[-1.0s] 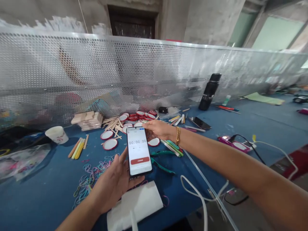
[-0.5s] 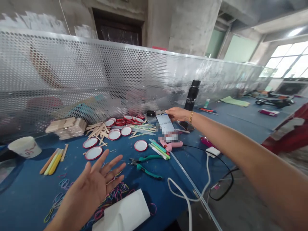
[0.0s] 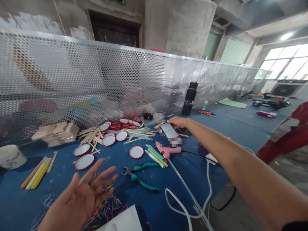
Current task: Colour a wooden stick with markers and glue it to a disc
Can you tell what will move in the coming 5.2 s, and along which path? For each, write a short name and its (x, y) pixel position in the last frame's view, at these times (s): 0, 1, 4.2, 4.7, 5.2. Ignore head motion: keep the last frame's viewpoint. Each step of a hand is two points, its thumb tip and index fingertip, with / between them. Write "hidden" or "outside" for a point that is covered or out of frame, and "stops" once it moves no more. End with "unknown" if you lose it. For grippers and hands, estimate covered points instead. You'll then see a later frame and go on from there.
smartphone: (171, 133) (171, 144) stops
right hand: (165, 123)/(165, 124) (177, 136)/(176, 135) (142, 166)/(141, 166) (137, 163)/(140, 166) (138, 194)/(139, 174)

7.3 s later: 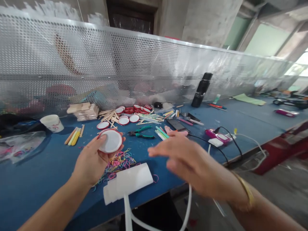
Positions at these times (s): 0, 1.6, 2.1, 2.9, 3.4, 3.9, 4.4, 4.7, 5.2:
white disc with red rim: (110, 141) (121, 152) (118, 151) (118, 150) (118, 148) (118, 146) (91, 140) (96, 142) (104, 146)
white cable: (189, 204) (189, 204) (185, 196) (183, 191) stops
left hand: (109, 135)/(112, 131) (123, 144)/(127, 138) (120, 144)/(124, 137) (123, 141)/(124, 137) unknown
right hand: (160, 165)/(147, 155) (208, 196)/(203, 184) unknown

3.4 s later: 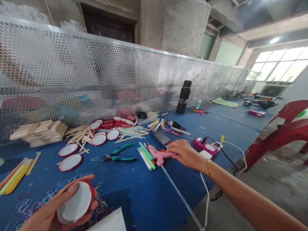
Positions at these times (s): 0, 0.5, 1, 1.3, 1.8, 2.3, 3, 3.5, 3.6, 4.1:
white disc with red rim: (73, 201) (76, 195) (20, 197) (32, 199) (49, 201) (45, 202) (51, 189) outside outside (15, 207)
folded white tissue: (111, 223) (111, 223) (111, 223) (111, 223) (111, 223) (111, 223) (111, 223) (87, 222) outside outside
right hand: (172, 155)/(167, 154) (174, 157)/(166, 151) (116, 174)/(113, 172) (95, 180)/(95, 168) (116, 161)/(115, 161) (75, 190)/(75, 186) (77, 228)/(86, 206) outside outside outside

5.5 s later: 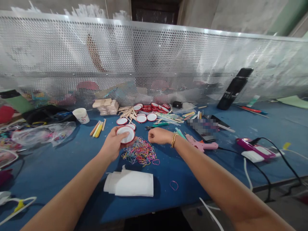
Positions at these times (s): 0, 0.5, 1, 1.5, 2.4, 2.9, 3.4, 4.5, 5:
white disc with red rim: (126, 134) (131, 136) (136, 140) (130, 136) (126, 131) (132, 136) (133, 138) (118, 130) (127, 134)
thin yellow rubber band: hidden (150, 142) (139, 133) (137, 135) (141, 130) (139, 134) (140, 136) hidden hidden
left hand: (131, 133)/(126, 127) (136, 136)/(132, 124) (141, 135)/(139, 135) (134, 134)/(134, 136) (129, 129)/(121, 116) (134, 133)/(128, 129) (136, 136)/(130, 131) (122, 127)/(118, 123) (130, 131)/(126, 126)
right hand: (151, 140)/(150, 141) (152, 142)/(151, 144) (141, 132)/(140, 130) (141, 138)/(139, 138) (137, 145)/(137, 118) (132, 149)/(134, 128) (133, 151)/(134, 130) (130, 140)/(127, 139) (136, 132)/(133, 128)

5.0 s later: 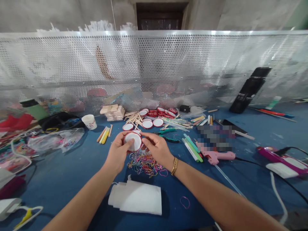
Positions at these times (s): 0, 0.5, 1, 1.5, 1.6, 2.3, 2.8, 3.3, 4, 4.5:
thin coloured rubber band: hidden hidden hidden (152, 143) (151, 143) (141, 144) (142, 144) (141, 143) (137, 147) (144, 144)
left hand: (136, 139)/(133, 134) (141, 142)/(137, 138) (136, 143)/(132, 133) (135, 145)/(138, 143) (136, 144)/(140, 141) (138, 145)/(139, 149) (136, 141)/(137, 144) (140, 143)/(141, 146) (138, 143)/(138, 146) (138, 144)/(130, 129)
right hand: (142, 140)/(139, 135) (145, 138)/(142, 135) (154, 147)/(155, 149) (152, 144)/(154, 146) (151, 143)/(152, 145) (149, 144)/(151, 146) (147, 142)/(147, 142) (142, 146)/(141, 142) (144, 151)/(137, 150) (142, 157)/(140, 132)

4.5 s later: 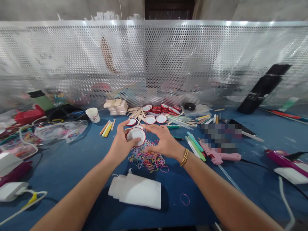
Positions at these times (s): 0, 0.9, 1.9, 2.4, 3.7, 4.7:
white disc with red rim: (136, 137) (141, 143) (141, 141) (128, 130) (140, 139) (141, 139)
left hand: (140, 138)/(132, 123) (143, 143)/(141, 134) (142, 140)/(141, 133) (132, 129)/(128, 124) (138, 134)/(139, 131) (139, 136)/(139, 131)
right hand: (143, 151)/(142, 126) (140, 157)/(141, 133) (140, 156)/(142, 133) (139, 144)/(139, 144) (146, 133)/(146, 136) (158, 139)/(158, 141)

